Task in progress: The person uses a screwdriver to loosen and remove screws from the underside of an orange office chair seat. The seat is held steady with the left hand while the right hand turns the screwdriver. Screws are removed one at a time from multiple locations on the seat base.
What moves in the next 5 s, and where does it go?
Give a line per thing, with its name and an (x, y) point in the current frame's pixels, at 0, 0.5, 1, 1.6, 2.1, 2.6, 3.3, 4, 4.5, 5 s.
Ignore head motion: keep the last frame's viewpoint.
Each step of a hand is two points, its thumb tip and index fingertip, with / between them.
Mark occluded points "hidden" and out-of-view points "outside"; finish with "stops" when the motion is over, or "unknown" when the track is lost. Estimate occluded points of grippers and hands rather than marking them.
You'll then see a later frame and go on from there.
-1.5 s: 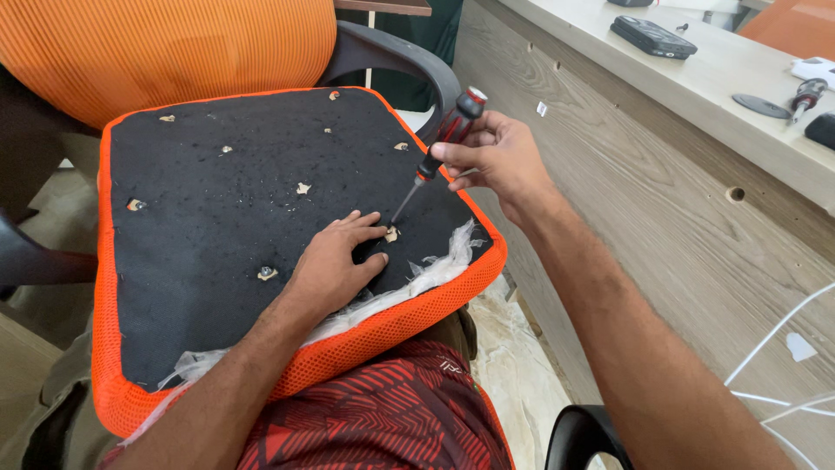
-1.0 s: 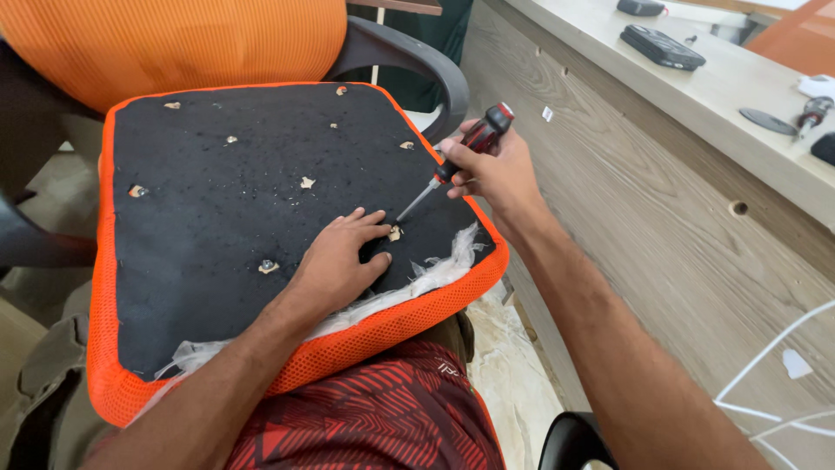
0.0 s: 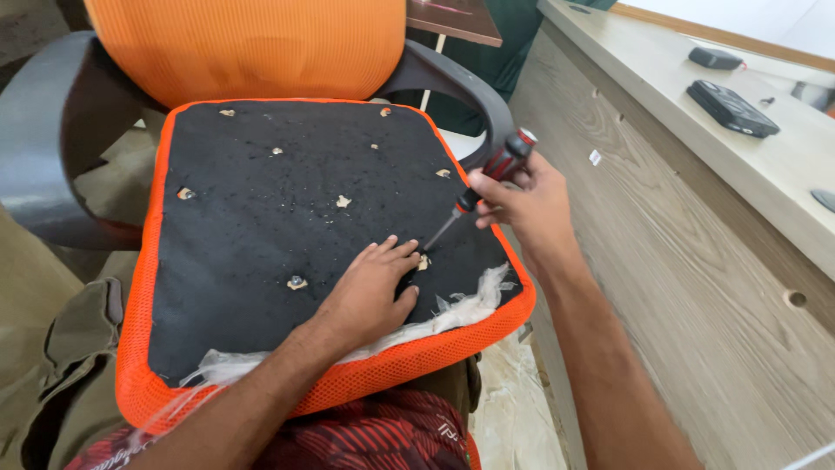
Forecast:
right hand: (476, 179)/(487, 162) (467, 165)/(482, 143) (471, 171)/(475, 148) (473, 173)/(482, 148) (470, 181)/(479, 161) (470, 179)/(479, 160) (476, 179)/(485, 157) (475, 186)/(481, 161) (473, 185)/(486, 164) (474, 185)/(482, 168)

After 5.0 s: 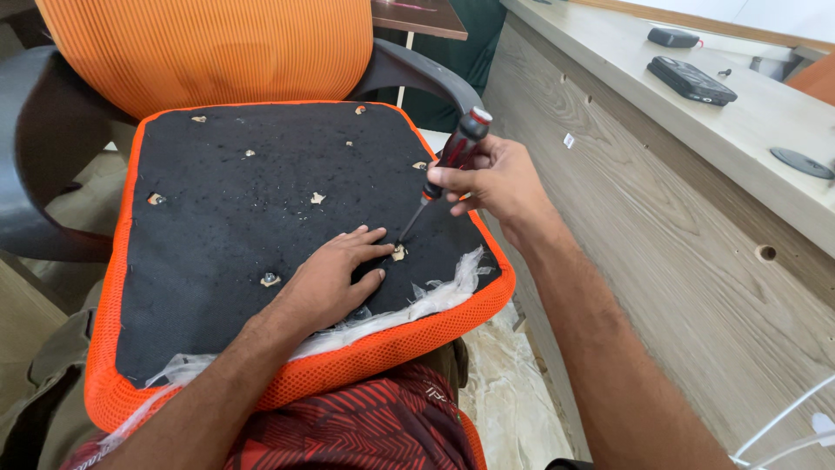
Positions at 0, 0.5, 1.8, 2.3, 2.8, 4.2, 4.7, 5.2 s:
red and black screwdriver: (444, 174) (443, 172) (445, 173) (449, 177) (446, 169) (424, 176) (419, 176) (398, 176)
orange chair seat with black underside: (296, 244) (298, 243) (297, 244) (295, 245) (295, 245) (287, 265) (281, 261) (286, 269)
left hand: (380, 276)/(388, 248) (380, 275)/(389, 248) (379, 275)/(389, 248) (411, 323)/(390, 251) (397, 326)/(399, 284) (419, 313)/(383, 298) (380, 300)/(377, 274) (368, 302)/(379, 291)
right hand: (434, 174)/(441, 157) (433, 175)/(442, 149) (439, 178)/(445, 154) (437, 174)/(449, 156) (444, 166)/(446, 143) (425, 161)/(409, 126) (413, 150)/(408, 129) (402, 151)/(385, 122)

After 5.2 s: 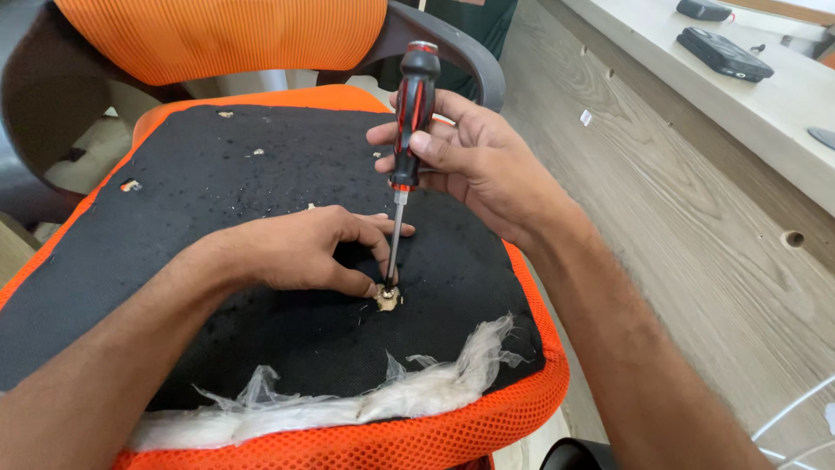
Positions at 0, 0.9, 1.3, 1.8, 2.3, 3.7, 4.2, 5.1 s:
red and black screwdriver: (406, 164) (413, 168) (414, 169) (413, 169) (415, 173) (418, 173) (416, 172) (428, 175)
left hand: (369, 298)/(381, 286) (388, 309)/(397, 226) (386, 306)/(398, 228) (385, 307)/(396, 227) (387, 308)/(398, 230) (385, 307)/(399, 228) (383, 307)/(401, 229) (374, 284)/(406, 230)
right hand: (411, 137)/(393, 103) (408, 146)/(403, 118) (405, 154)/(393, 122) (406, 163)/(393, 126) (400, 168)/(396, 137) (407, 170)/(405, 135) (409, 172)/(402, 138) (418, 165)/(406, 132)

